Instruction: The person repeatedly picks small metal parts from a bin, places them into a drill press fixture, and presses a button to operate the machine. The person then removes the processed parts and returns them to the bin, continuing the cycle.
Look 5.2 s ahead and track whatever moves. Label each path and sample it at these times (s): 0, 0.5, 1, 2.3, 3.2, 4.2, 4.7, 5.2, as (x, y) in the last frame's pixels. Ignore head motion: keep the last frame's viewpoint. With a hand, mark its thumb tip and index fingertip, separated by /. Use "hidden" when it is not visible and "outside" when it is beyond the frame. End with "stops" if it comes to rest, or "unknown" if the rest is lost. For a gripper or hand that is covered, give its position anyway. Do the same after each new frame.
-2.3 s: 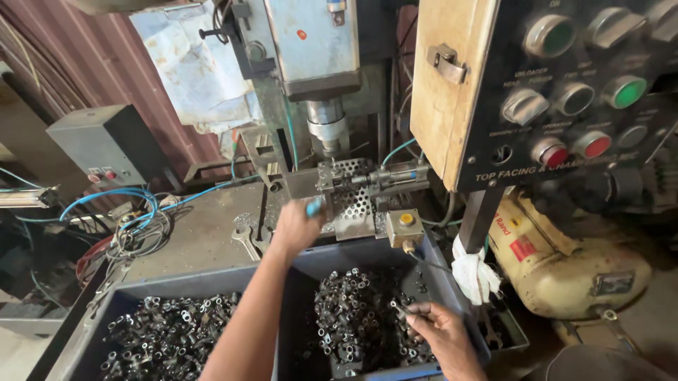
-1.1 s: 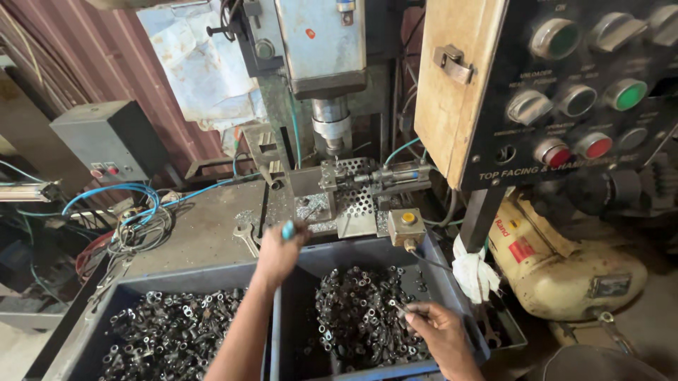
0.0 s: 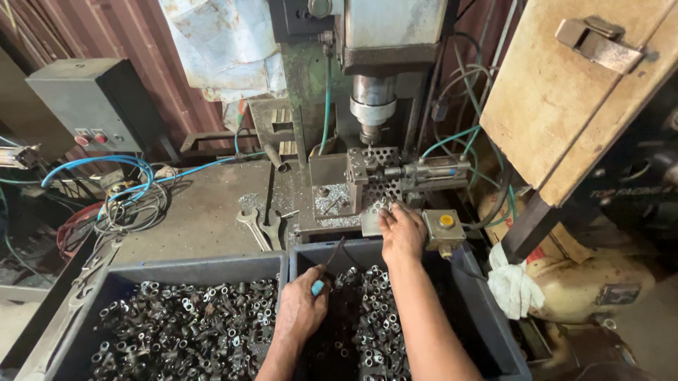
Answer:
blue-handled screwdriver: (325, 270) (323, 270) (325, 269) (323, 269) (297, 273) (235, 285) (240, 289) (225, 288)
small dark metal rocker part: (386, 208) (373, 188) (375, 172) stops
left hand: (325, 282)/(322, 267) (324, 281)/(320, 267) (326, 280)/(322, 265) (325, 279)/(321, 264) (301, 280)/(302, 264) (249, 309)/(248, 320) (251, 315)/(248, 323) (265, 297)/(262, 290)
right hand: (394, 207)/(397, 204) (380, 187)/(380, 184) (390, 201)/(390, 197) (433, 227)/(437, 213) (455, 316)/(458, 296) (446, 318)/(448, 304) (428, 330)/(433, 310) (423, 332)/(427, 314)

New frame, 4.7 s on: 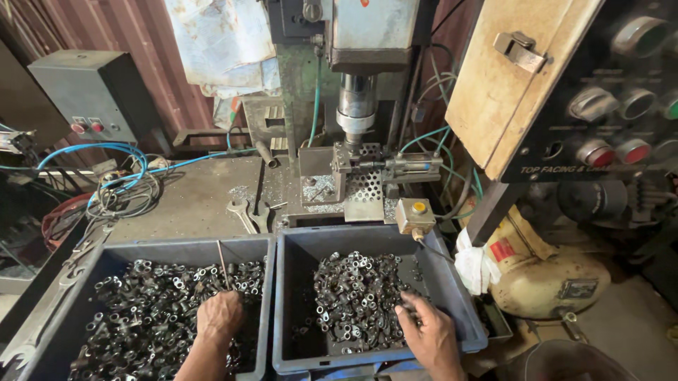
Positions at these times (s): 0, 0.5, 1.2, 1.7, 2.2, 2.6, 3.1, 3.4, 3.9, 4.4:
blue-handled screwdriver: (226, 276) (214, 268) (363, 287) (340, 209) (351, 178) (333, 181) (306, 256) stops
small dark metal rocker part: hidden hidden (393, 306) (412, 298) (423, 290) (412, 287) (404, 286) (370, 211) (361, 175) (358, 163)
left hand: (236, 302)/(233, 310) (252, 278)/(249, 273) (388, 311)/(386, 298) (332, 214)/(336, 202) (342, 181)/(332, 185) (337, 189)/(338, 182) (306, 264)/(302, 253) stops
right hand: (400, 309)/(405, 292) (396, 311)/(400, 295) (396, 322)/(393, 296) (396, 305)/(399, 297) (412, 298)/(413, 281) (399, 299)/(405, 285) (409, 286)/(406, 281) (381, 213)/(380, 210) (370, 173)/(371, 172) (398, 211)/(403, 199)

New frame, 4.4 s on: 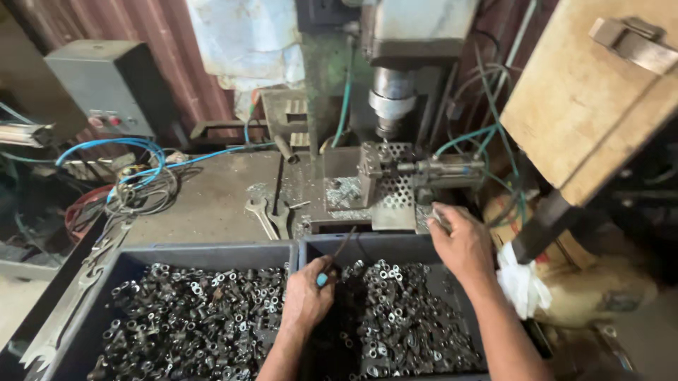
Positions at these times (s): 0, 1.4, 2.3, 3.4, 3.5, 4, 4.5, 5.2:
blue-handled screwdriver: (331, 262) (293, 259) (264, 268) (400, 293) (408, 297) (368, 261) (376, 177) (321, 247)
left hand: (331, 274)/(329, 259) (311, 257)/(308, 245) (265, 287)/(266, 292) (430, 332)/(428, 322) (434, 332)/(431, 320) (369, 268)/(370, 252) (362, 175)/(357, 181) (330, 251)/(328, 241)
right hand: (432, 219)/(437, 205) (436, 320)/(447, 300) (477, 285)/(461, 276) (431, 328)/(421, 304) (430, 329)/(420, 307) (431, 325)/(432, 311) (432, 320)/(433, 301) (437, 315)/(432, 311)

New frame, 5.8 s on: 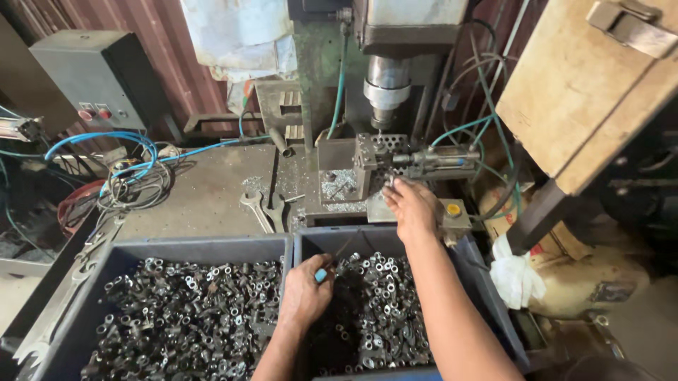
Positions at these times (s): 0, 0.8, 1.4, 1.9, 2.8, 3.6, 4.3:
blue-handled screwdriver: (331, 262) (332, 258) (318, 244) (256, 254) (255, 267) (255, 268) hidden
small dark metal rocker part: (389, 184) (387, 158) stops
left hand: (330, 269)/(329, 257) (330, 266)/(328, 254) (323, 253)/(318, 240) (251, 281)/(257, 277) (265, 296)/(260, 300) (264, 291)/(261, 301) (261, 328)/(255, 327)
right hand: (398, 182)/(398, 180) (404, 200)/(410, 181) (428, 271)/(451, 235) (422, 318)/(431, 289) (425, 322)/(433, 298) stops

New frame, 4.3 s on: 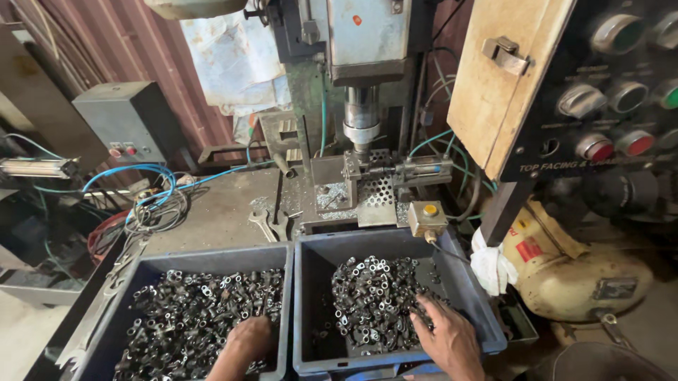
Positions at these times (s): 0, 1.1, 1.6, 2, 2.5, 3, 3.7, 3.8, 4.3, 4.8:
blue-handled screwdriver: hidden (397, 268) (355, 188) (336, 206) (333, 270) (332, 270) (329, 267) (328, 266) (315, 262) (266, 275)
small dark metal rocker part: (369, 170) (369, 170) (369, 170) (364, 206) hidden hidden hidden hidden hidden hidden
small dark metal rocker part: hidden (431, 303) (426, 309) (421, 307) (391, 244) (377, 185) (371, 171) stops
left hand: (271, 338)/(265, 337) (410, 301)/(399, 260) (340, 193)/(342, 189) (341, 217)/(341, 211) (332, 276)/(332, 267) (332, 274)/(331, 264) (330, 273)/(329, 263) (330, 271)/(328, 262) (322, 266)/(319, 255) (275, 304)/(271, 297)
right hand: (414, 317)/(420, 296) (424, 318)/(425, 303) (418, 321)/(419, 304) (421, 313)/(419, 307) (403, 248)/(398, 243) (384, 180)/(388, 179) (425, 221)/(434, 209) (423, 224)/(436, 211) (420, 301)/(433, 279) (425, 306)/(432, 290)

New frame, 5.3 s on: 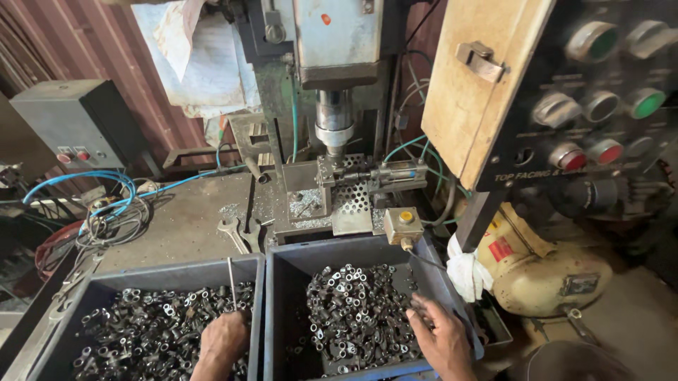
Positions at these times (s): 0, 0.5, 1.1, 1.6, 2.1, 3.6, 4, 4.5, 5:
blue-handled screwdriver: (234, 296) (267, 298) (378, 296) (347, 292) (315, 298) (301, 285) (305, 285) (304, 287) (300, 280)
small dark metal rocker part: (345, 177) (345, 177) (345, 177) (345, 177) (345, 177) (348, 250) hidden hidden hidden
small dark metal rocker part: hidden hidden (411, 310) (427, 298) (421, 295) (403, 288) (356, 210) (349, 191) (345, 178)
left hand: (241, 322)/(243, 325) (298, 314)/(296, 305) (400, 323)/(402, 321) (363, 324)/(364, 303) (317, 331)/(310, 289) (299, 291)/(300, 279) (302, 292)/(302, 280) (301, 291)/(301, 281) (299, 288)/(298, 276)
right hand: (410, 315)/(415, 296) (410, 315)/(411, 294) (411, 320)/(405, 305) (420, 305)/(418, 292) (422, 305)/(424, 292) (415, 293)/(408, 287) (362, 206)/(363, 205) (355, 188)/(357, 188) (385, 223)/(390, 206)

